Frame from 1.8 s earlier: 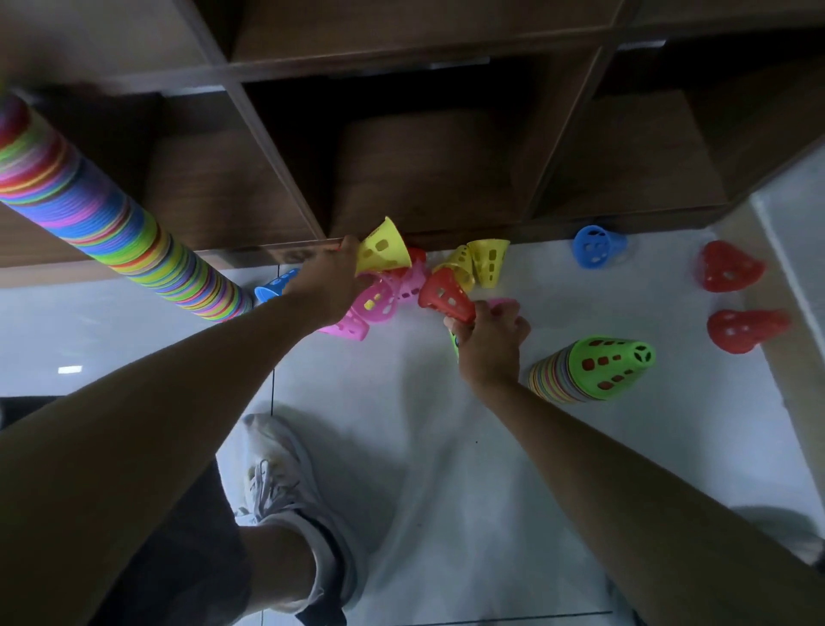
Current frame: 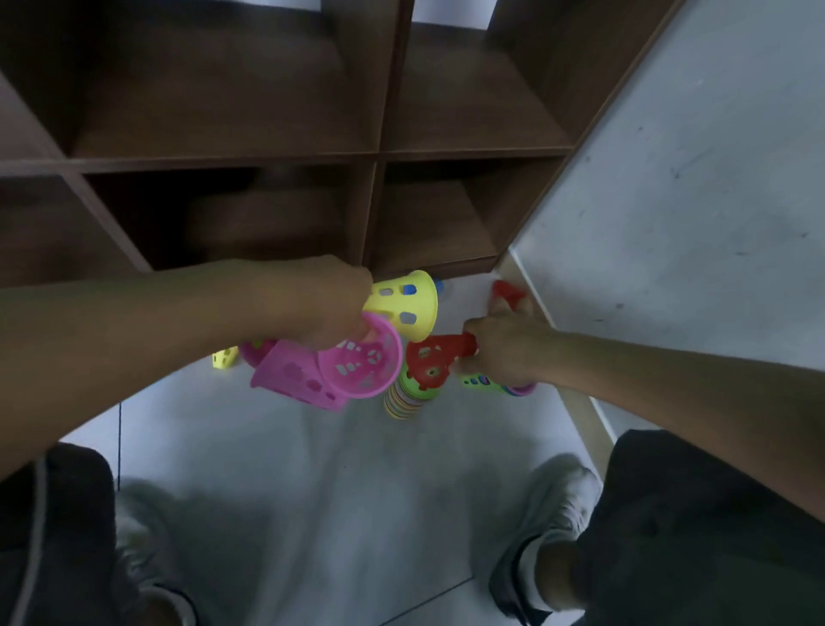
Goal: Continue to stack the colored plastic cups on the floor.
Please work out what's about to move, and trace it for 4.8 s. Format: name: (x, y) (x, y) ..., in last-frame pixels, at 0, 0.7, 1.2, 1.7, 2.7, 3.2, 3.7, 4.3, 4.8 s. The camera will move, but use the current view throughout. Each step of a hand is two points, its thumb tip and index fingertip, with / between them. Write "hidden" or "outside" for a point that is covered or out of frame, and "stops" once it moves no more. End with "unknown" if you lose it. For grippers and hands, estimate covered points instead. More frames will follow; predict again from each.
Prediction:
yellow plastic cup: (405, 305) (420, 345) (430, 370) stops
pink plastic cup: (360, 356) (414, 339) (440, 331) (420, 280) (439, 195) (438, 178) (449, 188) (464, 252) (480, 311)
nested green, blue and pink cups: (487, 382) (523, 325) (549, 324) (481, 291) (460, 237) (465, 218) (479, 232) (458, 303) (459, 350)
pink plastic cup: (520, 390) (530, 367) (551, 364) (525, 318) (457, 199) (460, 174) (458, 172) (513, 200) (529, 268)
pink plastic cup: (298, 376) (332, 369) (351, 365) (350, 341) (420, 313) (440, 292) (464, 325) (410, 361) (406, 380)
nested pink and green cups: (255, 351) (302, 341) (329, 335) (311, 319) (370, 311) hidden hidden (370, 348) (370, 365)
right hand: (448, 363)/(472, 341) (508, 291)/(503, 316) (529, 292)/(525, 315) (458, 260)/(451, 283) (459, 143)/(438, 195) (471, 146)/(451, 160) (467, 178)/(452, 159) (506, 184)/(490, 180) (534, 254)/(525, 236)

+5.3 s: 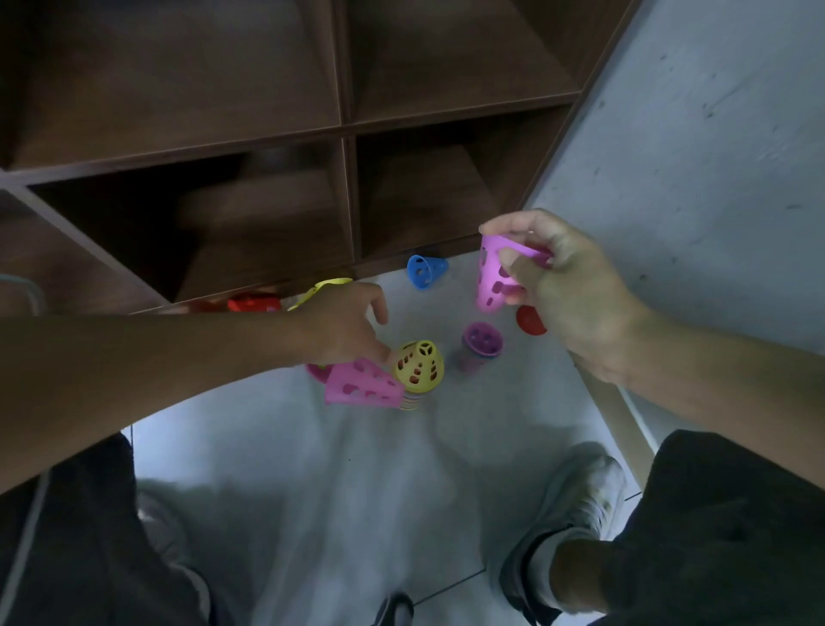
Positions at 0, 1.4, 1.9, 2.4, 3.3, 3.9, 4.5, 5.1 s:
nested green, blue and pink cups: (482, 341) (482, 341) (482, 341) (482, 341) (482, 341) (482, 341) (482, 341) (531, 357)
pink plastic cup: (503, 271) (427, 362) (402, 372) (402, 372) (402, 372) (402, 372) hidden hidden
pink plastic cup: (362, 385) (357, 351) (387, 300) (401, 315) (419, 304) (451, 334) (414, 364) (420, 364)
nested pink and green cups: (318, 372) (308, 343) (336, 311) (338, 302) (382, 299) (432, 336) (406, 378) hidden
left hand: (396, 359)/(387, 322) (379, 299)/(369, 298) (347, 174)/(372, 231) (337, 186)/(354, 227) (391, 169)/(408, 199) (388, 224)/(386, 248) (407, 244)/(406, 272) (440, 285)/(431, 300)
right hand: (507, 257)/(482, 230) (419, 341)/(417, 328) (371, 304)/(380, 283) (402, 331)/(385, 294) (408, 316)/(397, 287) (427, 372)/(438, 326) (415, 372)/(414, 312) (535, 384)/(537, 323)

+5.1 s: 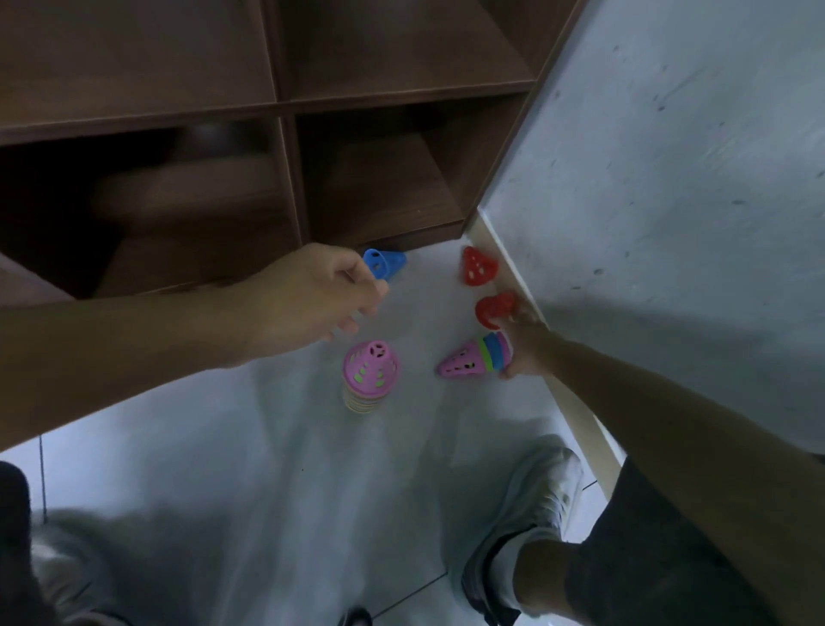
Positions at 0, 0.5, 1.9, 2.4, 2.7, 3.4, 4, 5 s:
pink plastic cup: (462, 363) (459, 360) (378, 350) (372, 370) stops
nested green, blue and pink cups: (490, 354) (475, 354) (360, 361) hidden hidden hidden hidden hidden
yellow plastic cup: (288, 306) (288, 306) (288, 306) (288, 306) (288, 306) (320, 318) (328, 284) (381, 358)
yellow plastic cup: (265, 319) (265, 319) (265, 319) (265, 319) (274, 318) (278, 320) (288, 314) (336, 362)
red plastic cup: (495, 308) (495, 308) (495, 308) (495, 308) (495, 308) (472, 296) (476, 289) (477, 270)
red plastic cup: (478, 266) (478, 266) (478, 266) (478, 266) (478, 266) (472, 262) (494, 244) (473, 177)
left hand: (390, 282)/(381, 299) (332, 303)/(331, 303) (295, 316)/(278, 274) (287, 325)/(270, 299) (291, 326)/(275, 305) (303, 308)/(297, 310) (295, 269)/(311, 280) (351, 312)/(346, 345)
right hand: (495, 381)/(496, 318) (472, 375)/(465, 339) (357, 391)/(370, 333) (431, 285)/(420, 287) (464, 299)/(482, 283) (470, 298)/(482, 250) (472, 291)/(480, 241) (474, 268)/(472, 157)

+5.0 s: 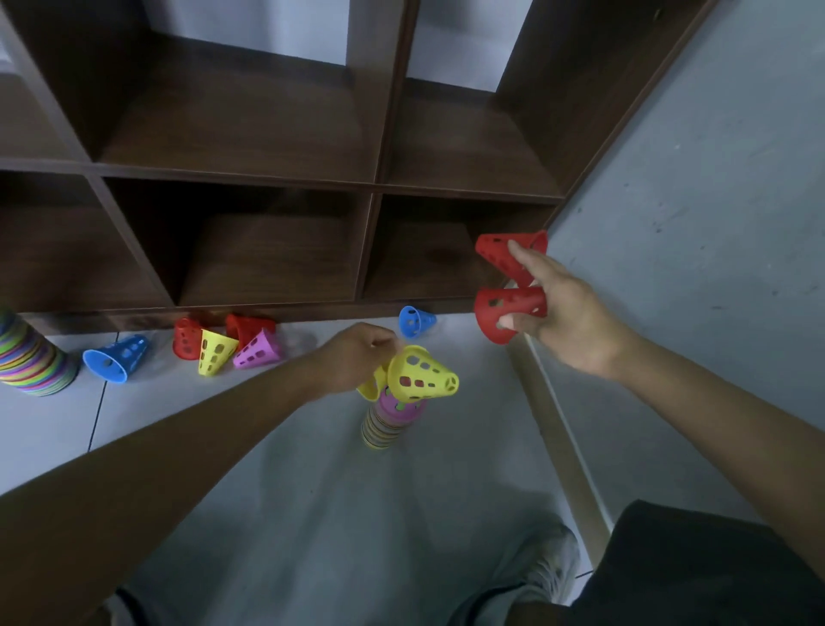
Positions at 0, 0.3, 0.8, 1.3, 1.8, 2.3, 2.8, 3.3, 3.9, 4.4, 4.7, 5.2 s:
yellow plastic cup: (420, 376) (409, 386) (401, 394) hidden hidden hidden hidden hidden hidden hidden hidden hidden
yellow plastic cup: (373, 385) (362, 390) (360, 322) (374, 290) (415, 375) (404, 394) hidden hidden hidden hidden hidden hidden
red plastic cup: (508, 312) (500, 340) (441, 364) (398, 400) (398, 400) hidden hidden hidden hidden hidden hidden hidden
red plastic cup: (511, 253) (495, 278) (446, 301) (447, 311) (491, 294) (427, 347) (406, 390) stops
blue plastic cup: (415, 321) (415, 321) (415, 321) (415, 321) (415, 321) (415, 321) (415, 321) (415, 321) (410, 320) (416, 301) (415, 290) (443, 306)
pink plastic cup: (259, 350) (259, 350) (259, 350) (259, 350) (259, 350) (259, 350) (259, 350) (259, 350) (263, 345) (275, 341) (284, 336) (332, 283)
yellow plastic cup: (215, 351) (215, 351) (215, 351) (215, 351) (215, 351) (215, 351) (215, 351) (215, 351) (211, 332) (246, 376) (254, 380) (310, 333)
red plastic cup: (247, 327) (247, 327) (247, 327) (247, 327) (247, 327) (247, 327) (247, 327) (247, 327) (257, 324) (283, 306) (301, 294) (335, 270)
left hand: (397, 342)/(388, 368) (393, 359)/(382, 375) (359, 308)/(369, 307) (368, 272)/(369, 266) (428, 383)/(434, 343) (374, 369)/(375, 357) (276, 357)/(275, 346) (269, 370)/(269, 334) (267, 362)/(264, 349) (266, 359)/(265, 346) (273, 359)/(269, 342) (324, 308)/(318, 300)
right hand: (502, 320)/(511, 241) (499, 350)/(498, 265) (436, 372)/(446, 283) (450, 323)/(462, 291) (526, 301)/(525, 288) (456, 347)/(440, 336) (446, 369)/(432, 360) (414, 331)/(414, 317) (407, 347)/(409, 320) (404, 320)/(421, 305) (406, 304)/(424, 278) (442, 330)/(441, 311)

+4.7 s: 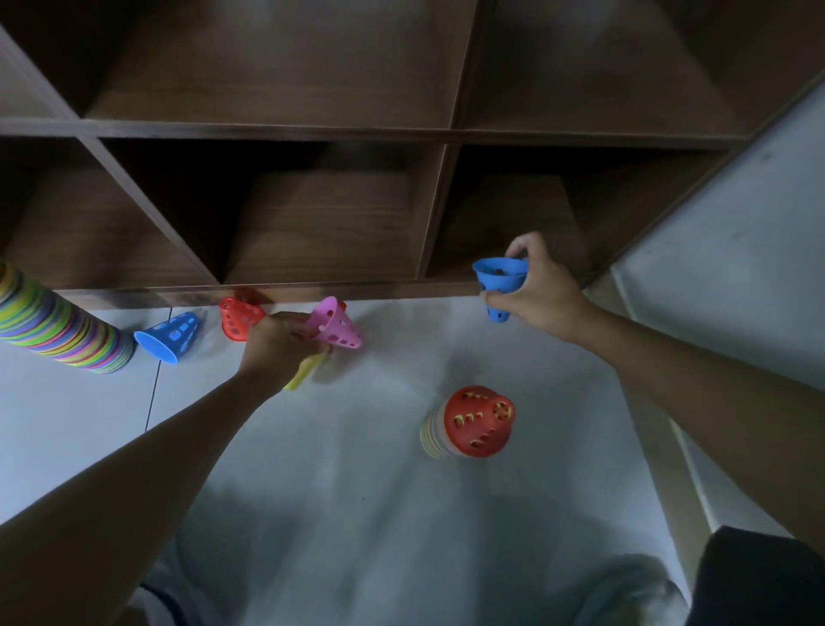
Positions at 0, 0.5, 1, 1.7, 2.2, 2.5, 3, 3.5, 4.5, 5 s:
blue plastic cup: (500, 283) (563, 350) (526, 537) (526, 537) (526, 537) (526, 537) hidden hidden hidden hidden
pink plastic cup: (335, 324) (388, 283) (447, 276) (591, 380) (475, 385) (427, 340) (438, 327) (527, 320) (569, 424) hidden
yellow plastic cup: (304, 370) (362, 334) (424, 340) (506, 413) (436, 391) (411, 367) (428, 356) (491, 360) (543, 341) (553, 412)
red plastic cup: (352, 278) (393, 255) (455, 285) (554, 345) (571, 343) (519, 410) (495, 453) stops
left hand: (323, 350)/(319, 329) (378, 303)/(372, 292) (416, 293)/(417, 274) (476, 349)/(492, 318) (419, 348)/(437, 323) (392, 327)/(413, 306) (408, 317)/(425, 295) (466, 309)/(475, 291) (492, 316)/(502, 311) (453, 345)/(451, 354)
right hand: (485, 295)/(510, 260) (545, 360)/(542, 326) (517, 406)/(514, 358) (563, 257)/(537, 274) (579, 275)/(560, 273) (520, 351)/(517, 337) (500, 355)/(498, 351) (496, 388)/(493, 338) (537, 355)/(525, 283) (542, 423)/(516, 366)

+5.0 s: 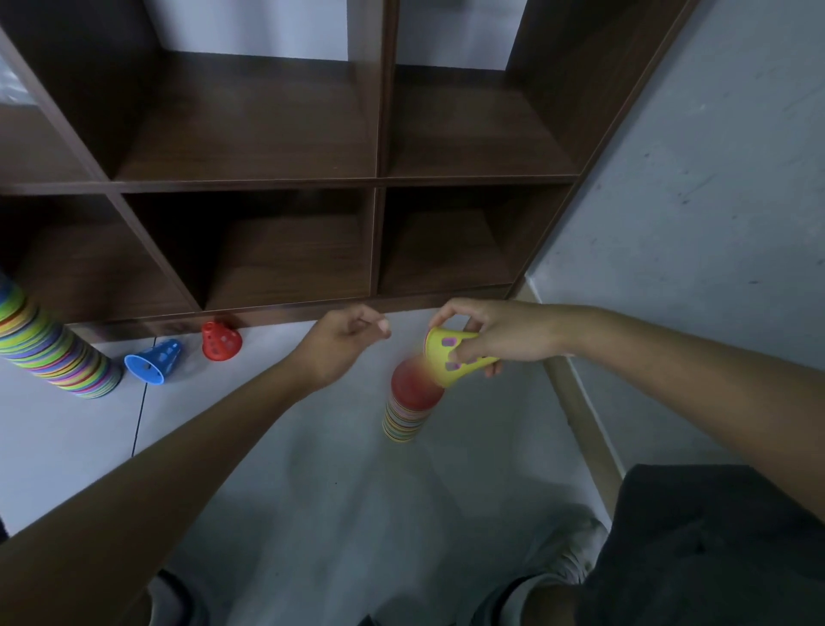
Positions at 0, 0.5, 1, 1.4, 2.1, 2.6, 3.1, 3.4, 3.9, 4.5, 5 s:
short stack of multicolored cups: (410, 408) (410, 408) (410, 408) (410, 408) (410, 408) (410, 408) (410, 408) (410, 408) (410, 408) (410, 408) (391, 405)
yellow plastic cup: (456, 355) (417, 377) (417, 382) (417, 382) (417, 382) (417, 382) (417, 382) (417, 382) (417, 382) hidden hidden
red plastic cup: (220, 341) (220, 341) (220, 341) (220, 341) (210, 342) (250, 371) (301, 315) (398, 315) (420, 373) (424, 399) hidden
blue plastic cup: (153, 361) (153, 361) (153, 361) (153, 361) (167, 353) (196, 344) (248, 302) (311, 299) (370, 310) (432, 353) (370, 373)
left hand: (387, 321)/(388, 329) (333, 350)/(337, 354) (264, 363)/(266, 363) (187, 377)/(167, 363) (176, 370)/(148, 342) (211, 361)/(185, 337) (262, 327)/(235, 304) (324, 319)/(302, 299) (384, 328)/(360, 304) (448, 364)/(430, 334) (375, 382)/(359, 345)
right hand: (446, 359)/(430, 328) (401, 398)/(416, 359) (368, 338)/(377, 321) (258, 339)/(265, 317) (216, 351)/(203, 319) (254, 369)/(251, 343) (299, 301)/(306, 268) (395, 303)/(401, 258) (416, 370)/(430, 307) (463, 394)/(485, 337) (461, 456)/(474, 400)

